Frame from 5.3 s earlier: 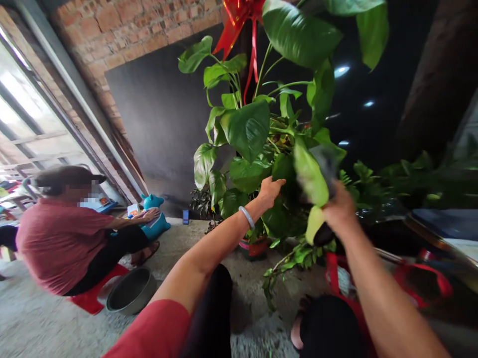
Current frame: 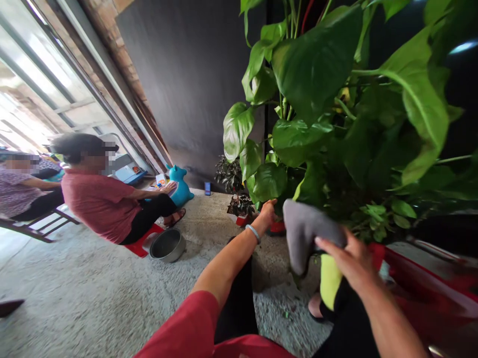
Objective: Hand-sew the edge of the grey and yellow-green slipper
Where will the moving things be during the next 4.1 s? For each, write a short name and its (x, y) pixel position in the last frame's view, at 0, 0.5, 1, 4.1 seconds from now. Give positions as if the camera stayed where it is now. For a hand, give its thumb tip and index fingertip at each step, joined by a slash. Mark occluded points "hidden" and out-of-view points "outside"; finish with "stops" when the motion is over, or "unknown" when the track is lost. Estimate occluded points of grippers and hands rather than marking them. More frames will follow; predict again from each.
grey and yellow-green slipper-like cloth: (314, 239) (299, 253) (287, 241) (283, 250)
left hand: (280, 195)/(281, 198) (271, 205)/(272, 210) (277, 227)/(285, 230) (274, 231)/(276, 225)
right hand: (315, 231)/(320, 222) (303, 254)/(308, 245) (284, 251)/(294, 241) (296, 240)/(291, 228)

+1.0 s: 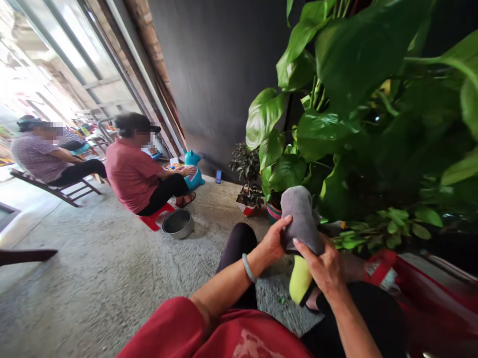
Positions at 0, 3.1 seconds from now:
left hand: (293, 216)/(298, 221) (289, 220)/(290, 215)
right hand: (297, 238)/(306, 232) (311, 229)/(305, 220)

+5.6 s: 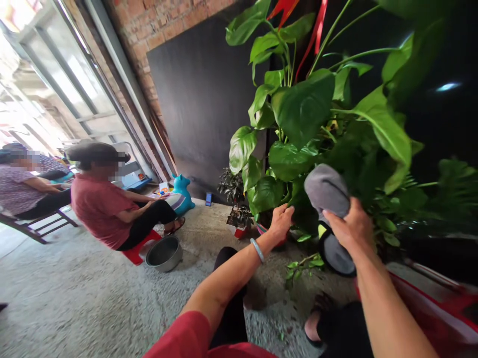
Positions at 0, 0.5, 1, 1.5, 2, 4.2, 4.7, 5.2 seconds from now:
grey and yellow-green slipper-like cloth: (330, 207) (319, 198) (319, 222) (327, 181) (403, 246) (334, 209) (304, 209) (315, 220)
right hand: (327, 213)/(344, 204) (323, 216)/(334, 198) (327, 230)/(330, 213) (326, 192)/(339, 169) (413, 241)/(430, 221) (339, 223)/(353, 206) (306, 227)/(316, 205) (306, 231)/(319, 217)

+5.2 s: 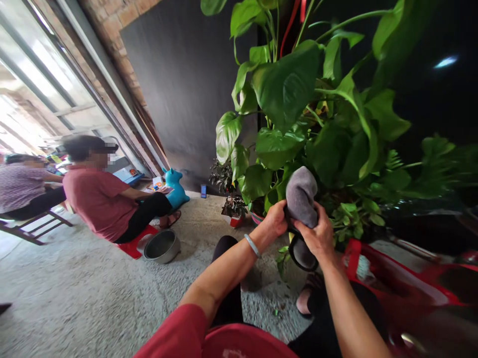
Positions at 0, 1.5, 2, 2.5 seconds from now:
grey and yellow-green slipper-like cloth: (302, 207) (325, 257) (321, 259) (317, 261)
left hand: (291, 199)/(294, 202) (307, 240)/(312, 228) (306, 236)/(310, 227) (304, 235)/(311, 226)
right hand: (293, 219)/(306, 204) (335, 253)/(343, 242) unknown

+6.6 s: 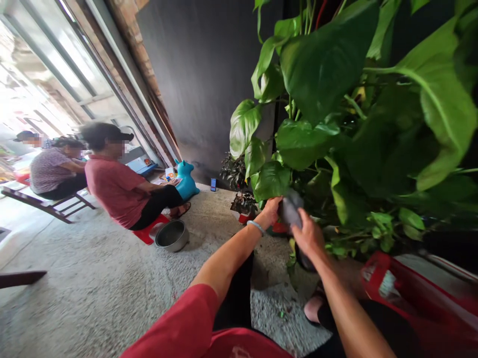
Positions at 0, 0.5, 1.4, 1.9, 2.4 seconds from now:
grey and yellow-green slipper-like cloth: (294, 217) (297, 195) (321, 228) (327, 268) (377, 235)
right hand: (297, 221)/(303, 208) (296, 210)/(304, 194) (318, 224)/(332, 214) (330, 267)/(335, 254) (372, 233)/(396, 217)

